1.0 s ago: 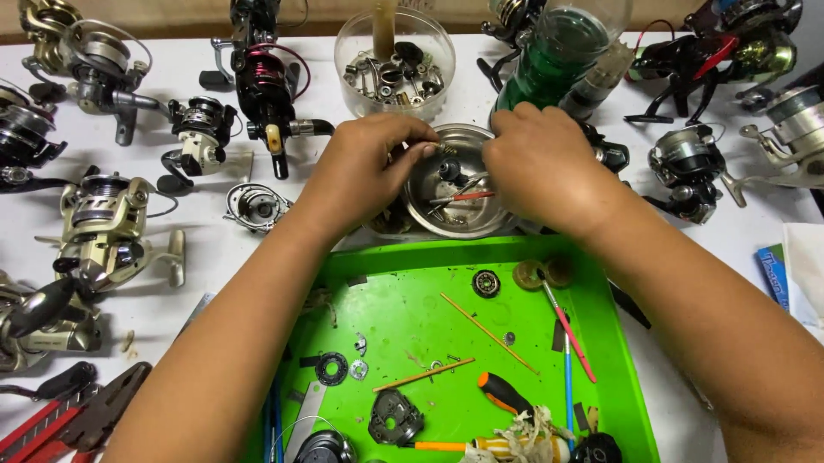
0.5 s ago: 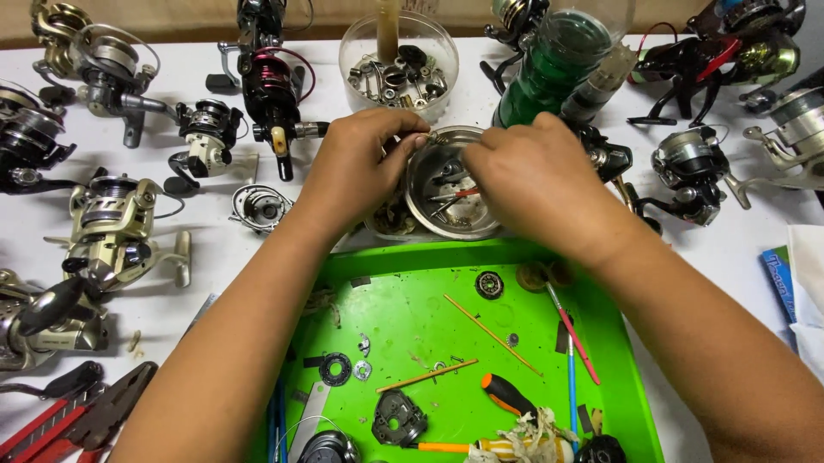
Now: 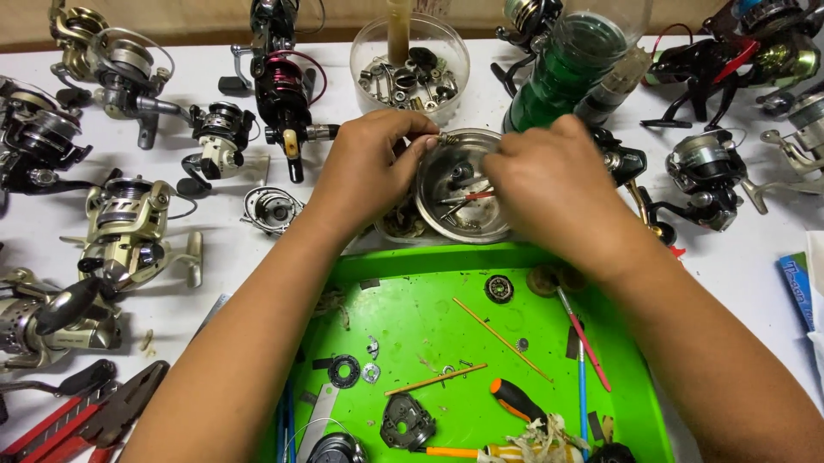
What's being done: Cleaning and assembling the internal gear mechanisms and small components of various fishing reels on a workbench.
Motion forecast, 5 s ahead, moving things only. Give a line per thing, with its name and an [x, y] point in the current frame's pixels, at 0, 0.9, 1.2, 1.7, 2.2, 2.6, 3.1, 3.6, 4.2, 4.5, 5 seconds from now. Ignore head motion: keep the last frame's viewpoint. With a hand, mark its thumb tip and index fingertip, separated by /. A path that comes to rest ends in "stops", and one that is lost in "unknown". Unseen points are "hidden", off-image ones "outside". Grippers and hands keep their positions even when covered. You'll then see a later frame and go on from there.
pink-handled cleaning brush: hidden [498, 164] [501, 152] [494, 158] [490, 167] [525, 152] [525, 149] [536, 147] [527, 166] [519, 174] [521, 171]
small metal reel part: [442, 138] [454, 149] [451, 149] [450, 150] [451, 153] [453, 148] stops
left hand: [426, 137]/[438, 128] [445, 151]/[443, 145] [442, 149]/[444, 145] [444, 152]/[442, 153] [446, 154]/[441, 157] [445, 150]/[439, 159] [445, 143]/[442, 154] [445, 138]/[441, 154] [443, 139]/[442, 152] [443, 139]/[434, 162] [444, 138]/[435, 160]
right hand: [498, 185]/[504, 182] [514, 171]/[509, 159] [517, 159]/[509, 146] [512, 160]/[506, 154] [514, 171]/[500, 159] [543, 163]/[529, 153] [519, 154]/[534, 126] [506, 146]/[512, 142] [502, 168]/[499, 161] [501, 173]/[496, 170] [498, 173]/[497, 169]

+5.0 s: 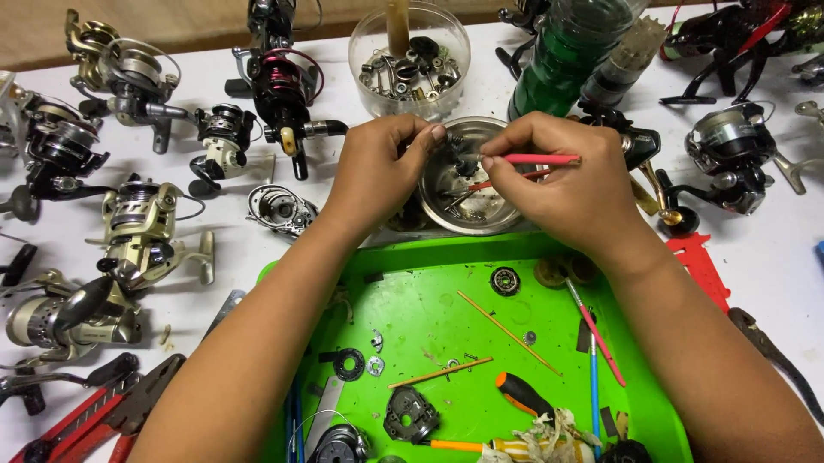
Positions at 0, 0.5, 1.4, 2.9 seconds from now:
pink-handled cleaning brush: [515, 158] [526, 147] [533, 132] [522, 151]
left hand: [439, 129]/[432, 152] [440, 131]/[441, 133] [445, 138]/[444, 134] [445, 145]/[449, 129]
right hand: [492, 161]/[490, 158] [498, 144]/[501, 137] [511, 128]/[511, 124] [487, 145]/[495, 133]

